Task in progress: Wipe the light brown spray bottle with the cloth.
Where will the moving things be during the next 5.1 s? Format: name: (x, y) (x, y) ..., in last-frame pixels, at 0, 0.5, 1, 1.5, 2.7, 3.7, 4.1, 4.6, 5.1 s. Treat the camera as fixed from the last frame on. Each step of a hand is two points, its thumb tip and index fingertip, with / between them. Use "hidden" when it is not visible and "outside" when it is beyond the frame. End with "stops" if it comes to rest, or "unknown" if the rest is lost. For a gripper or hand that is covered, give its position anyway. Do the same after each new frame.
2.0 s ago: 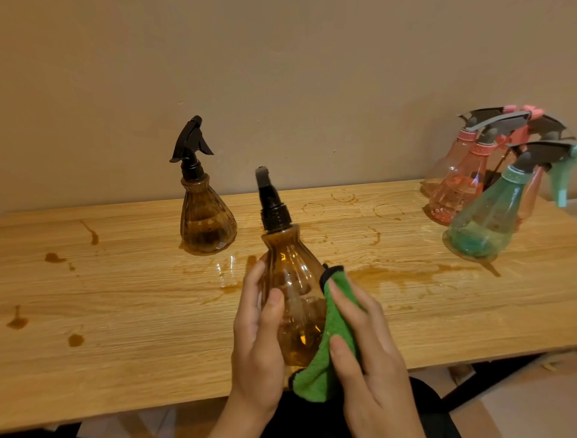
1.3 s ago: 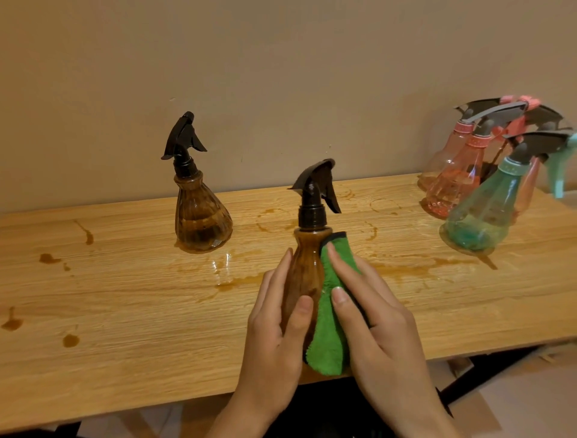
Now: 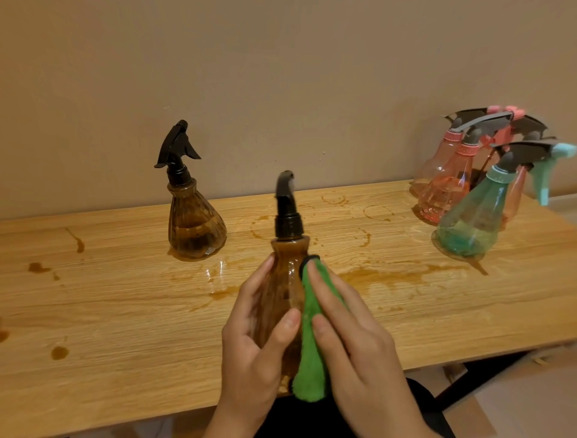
light brown spray bottle: (286, 280) (287, 277) (288, 279) (278, 279) (290, 281) (282, 279) (294, 284) (278, 279) (299, 283)
green cloth with black trim: (311, 331) (311, 321) (322, 325) (309, 326) (321, 334) (313, 340) (328, 332) (311, 329) (329, 332)
left hand: (300, 312)/(280, 256) (301, 306)/(281, 252) (297, 312)/(278, 256) (294, 308)/(273, 256) (307, 321)/(282, 255) (295, 317)/(270, 255) (302, 328)/(285, 262) (291, 312)/(273, 254) (330, 333)/(293, 256)
right hand: (315, 314)/(304, 264) (313, 290)/(308, 243) (318, 289)/(304, 245) (310, 299)/(292, 255) (325, 314)/(310, 267) (318, 331)/(308, 275) (328, 296)/(315, 251) (310, 330)/(289, 284) (332, 304)/(328, 257)

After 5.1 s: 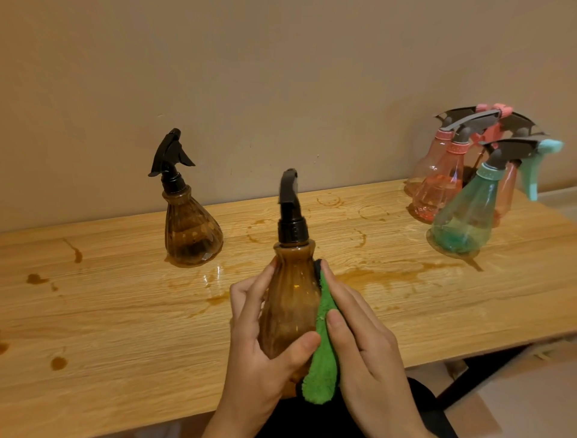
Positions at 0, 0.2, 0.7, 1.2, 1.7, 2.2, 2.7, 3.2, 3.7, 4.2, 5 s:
light brown spray bottle: (293, 287) (289, 280) (284, 278) (269, 283) (280, 285) (273, 282) (282, 284) (292, 286) (289, 287) (297, 280) (289, 283)
green cloth with black trim: (324, 336) (320, 328) (320, 330) (309, 343) (311, 345) (309, 340) (309, 341) (324, 333) (326, 334) (323, 326) (309, 337)
left hand: (324, 336)/(287, 260) (293, 314)/(274, 257) (302, 321)/(277, 261) (284, 313)/(264, 261) (293, 319)/(278, 267) (283, 311)/(265, 262) (295, 323)/(280, 267) (314, 322)/(285, 264) (294, 324)/(285, 269) (308, 318)/(288, 257) (285, 306)/(282, 262)
right hand: (326, 308)/(320, 261) (326, 312)/(315, 262) (328, 322)/(314, 275) (314, 341)/(295, 292) (303, 350)/(297, 288) (303, 342)/(298, 282) (310, 327)/(311, 268) (321, 302)/(316, 258) (320, 300)/(311, 255) (318, 329)/(323, 264) (309, 315)/(313, 258)

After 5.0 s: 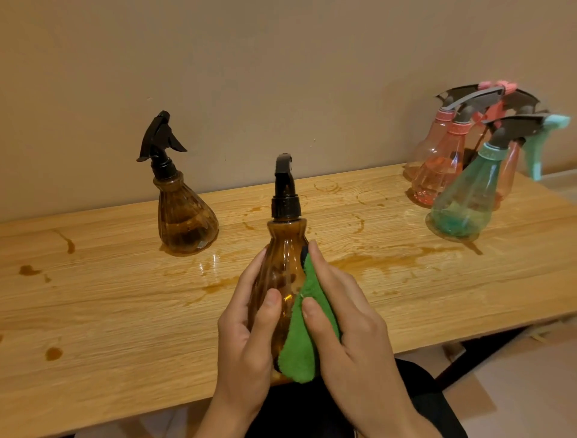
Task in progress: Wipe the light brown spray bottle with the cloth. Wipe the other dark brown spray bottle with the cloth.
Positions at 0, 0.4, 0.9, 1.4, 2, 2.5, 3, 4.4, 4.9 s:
light brown spray bottle: (284, 266) (275, 262) (294, 261) (276, 265) (281, 267) (285, 262) (284, 263) (421, 174) (420, 176)
green cloth with black trim: (304, 320) (301, 322) (321, 307) (302, 321) (313, 315) (314, 325) (336, 305) (477, 285) (467, 287)
left hand: (280, 290)/(276, 246) (260, 284)/(267, 249) (297, 296)/(278, 244) (279, 296)/(268, 245) (289, 299)/(272, 247) (288, 289)/(275, 242) (307, 292)/(286, 244) (441, 197)/(411, 162) (444, 203)/(398, 160)
right hand: (304, 298)/(307, 240) (301, 329)/(297, 262) (323, 275)/(328, 228) (309, 309)/(306, 256) (318, 275)/(303, 236) (317, 323)/(312, 262) (340, 276)/(324, 236) (463, 272)/(455, 236) (435, 282)/(440, 243)

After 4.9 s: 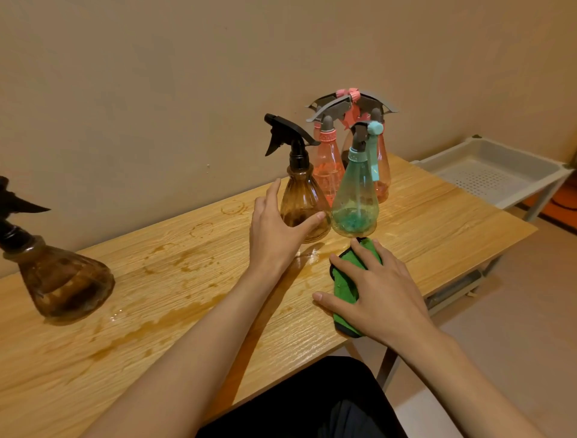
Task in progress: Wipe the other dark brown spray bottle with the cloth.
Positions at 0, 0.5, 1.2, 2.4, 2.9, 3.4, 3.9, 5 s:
dark brown spray bottle: (43, 264) (43, 264) (45, 257) (180, 275) (147, 310) (125, 308) (108, 309) (106, 318)
green cloth with black trim: (349, 287) (343, 285) (334, 293) (320, 304) (199, 355) (190, 337) (154, 352) (146, 377)
left hand: (323, 210)/(279, 176) (219, 273)/(172, 233) (109, 267)/(15, 261) (228, 296)/(202, 266) (172, 328)/(184, 294) (146, 348)/(134, 288) (131, 345)/(125, 289) (129, 355)/(109, 304)
right hand: (313, 292)/(328, 248) (309, 287)/(325, 248) (302, 295)/(318, 254) (316, 289)/(311, 273) (190, 339)/(183, 294) (174, 313)/(172, 284) (150, 332)/(136, 293) (149, 380)/(127, 335)

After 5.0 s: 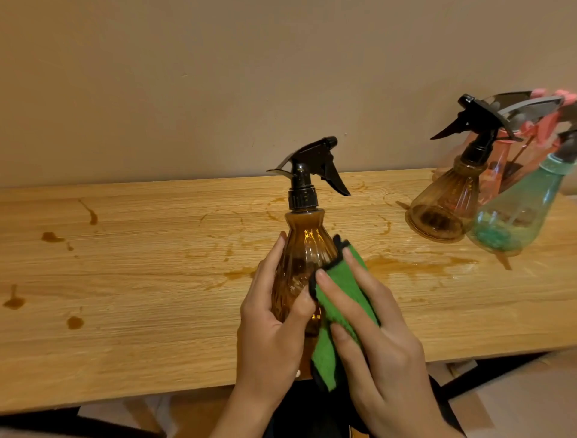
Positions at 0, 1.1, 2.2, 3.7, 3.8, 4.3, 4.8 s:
dark brown spray bottle: (305, 244) (304, 243) (318, 253) (318, 250) (313, 248) (320, 256) (313, 248)
green cloth with black trim: (335, 312) (347, 321) (347, 302) (345, 286) (341, 281) (346, 286) (348, 288)
left hand: (318, 286)/(292, 233) (312, 285)/(288, 233) (329, 291)/(310, 238) (329, 292)/(305, 233) (324, 291)/(302, 232) (329, 294)/(312, 238) (317, 289)/(304, 236)
right hand: (338, 315)/(319, 267) (350, 318)/(340, 264) (342, 282)/(341, 232) (338, 273)/(343, 226) (338, 266)/(339, 219) (347, 270)/(348, 223) (341, 278)/(341, 225)

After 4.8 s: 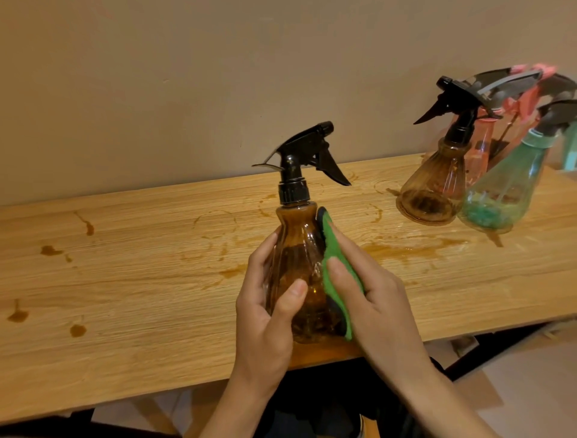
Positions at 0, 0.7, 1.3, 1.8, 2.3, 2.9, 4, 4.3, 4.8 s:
green cloth with black trim: (334, 275) (338, 299) (336, 295) (336, 294) (336, 293) (330, 280) (319, 290) (321, 273) (333, 288)
left hand: (304, 279)/(289, 229) (292, 277)/(282, 229) (326, 287)/(306, 239) (319, 280)/(301, 237) (315, 279)/(282, 220) (296, 270)/(270, 218) (292, 268)/(277, 218) (299, 270)/(282, 218) (307, 274)/(291, 220)
right hand: (326, 267)/(323, 215) (328, 303)/(328, 243) (332, 282)/(326, 233) (335, 283)/(325, 239) (331, 284)/(322, 239) (329, 259)/(318, 220) (316, 282)/(305, 233) (315, 256)/(312, 211) (326, 269)/(326, 227)

